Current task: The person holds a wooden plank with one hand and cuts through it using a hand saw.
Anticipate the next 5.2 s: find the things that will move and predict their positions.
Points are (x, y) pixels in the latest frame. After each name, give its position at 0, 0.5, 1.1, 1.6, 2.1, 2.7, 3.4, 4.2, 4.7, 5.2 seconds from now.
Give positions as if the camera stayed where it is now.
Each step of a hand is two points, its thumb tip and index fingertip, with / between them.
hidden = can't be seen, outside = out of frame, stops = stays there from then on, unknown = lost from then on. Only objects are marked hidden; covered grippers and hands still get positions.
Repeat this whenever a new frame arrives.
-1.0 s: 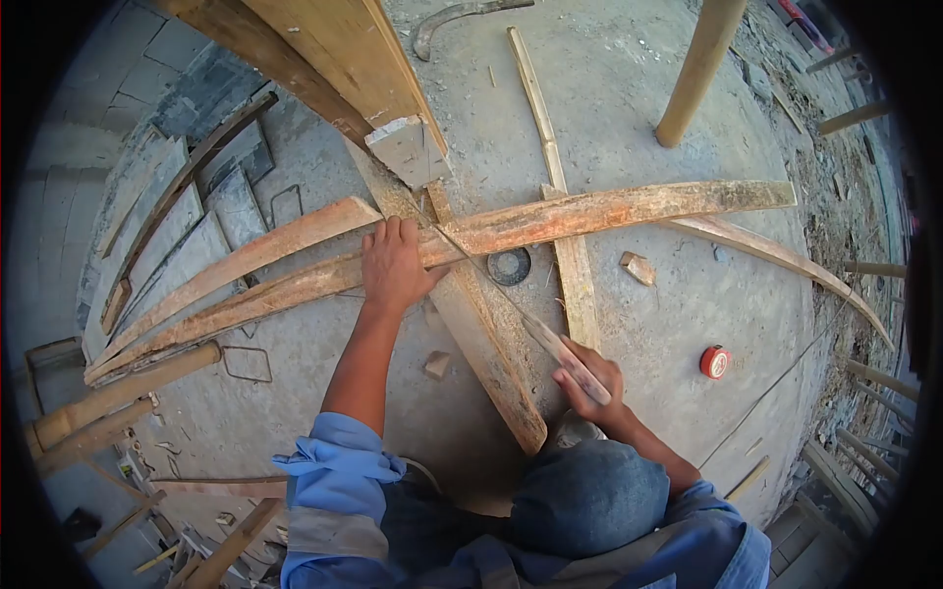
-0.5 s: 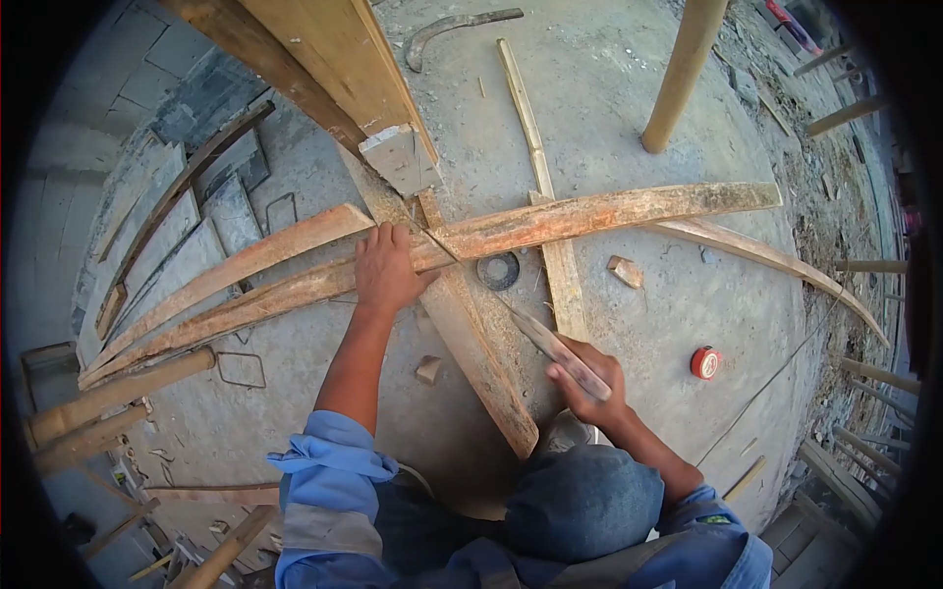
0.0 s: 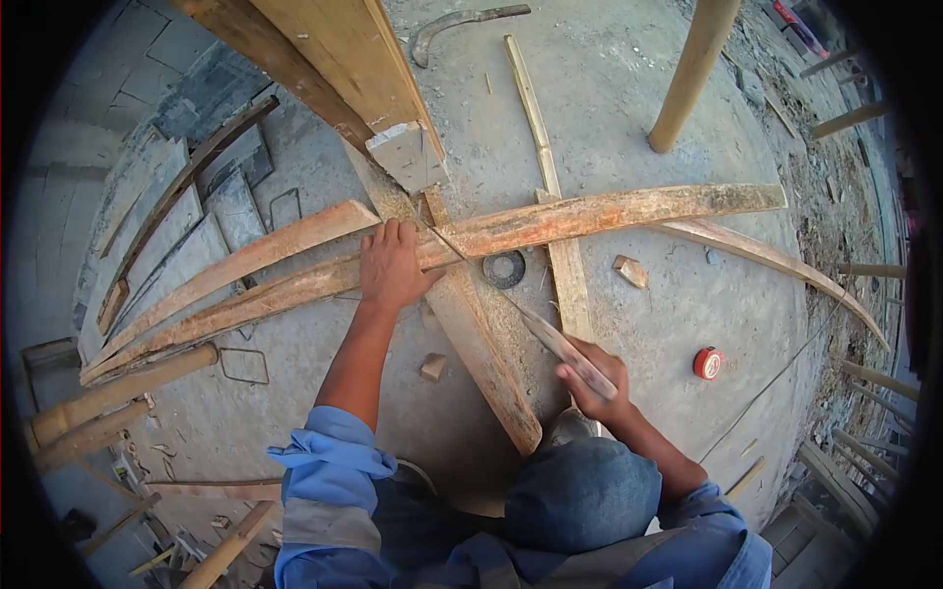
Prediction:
hand saw with wooden handle: (533, 322) (537, 329) (545, 344) (542, 341) (541, 337) (523, 320) (462, 262) (537, 334) (547, 323) (537, 330)
long wooden plank: (314, 283) (311, 283) (312, 284) (315, 283) (314, 284) (316, 283) (298, 288) (297, 288) (301, 282) (283, 294)
right hand: (558, 369)/(561, 338) (566, 389)/(574, 353) (571, 397)/(580, 363) (567, 394)/(576, 359) (569, 395)/(576, 361) (543, 362)/(549, 329) (496, 321)/(505, 286) (567, 392)/(573, 361) (616, 368)/(586, 353) (631, 297)/(649, 259)

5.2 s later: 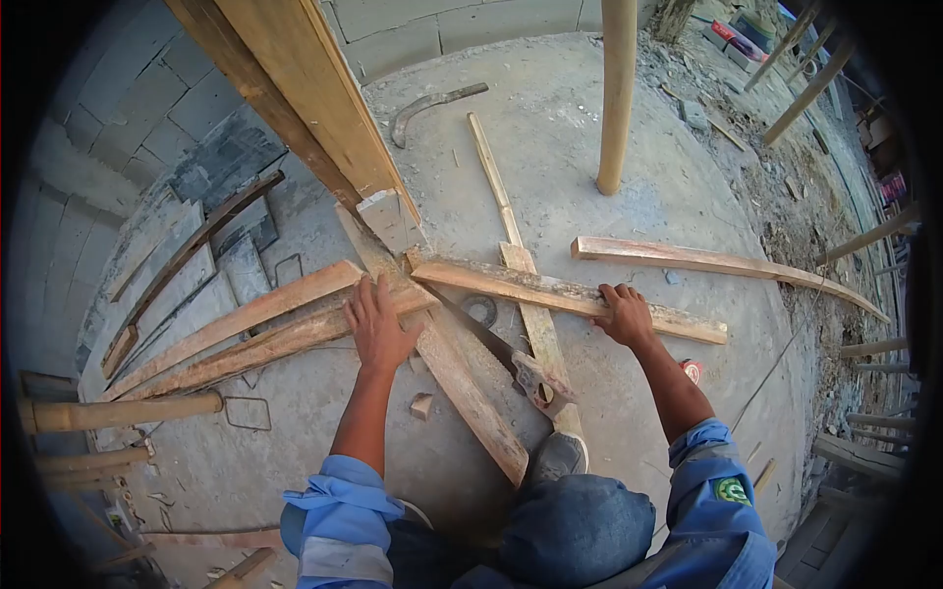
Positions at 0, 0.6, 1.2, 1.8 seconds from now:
hand saw with wooden handle: (508, 358) (508, 358) (502, 353) (515, 332)
long wooden plank: (287, 339) (267, 349) (221, 373) (221, 373)
short wooden plank piece: (572, 297) (548, 305) (504, 327) (504, 327)
left hand: (419, 323)/(381, 275) (422, 336)/(379, 282) (427, 351)/(381, 279) (429, 352)/(381, 280)
right hand: (594, 322)/(604, 285) (583, 333)/(606, 306) (534, 381)/(549, 345) (549, 364)/(566, 356)

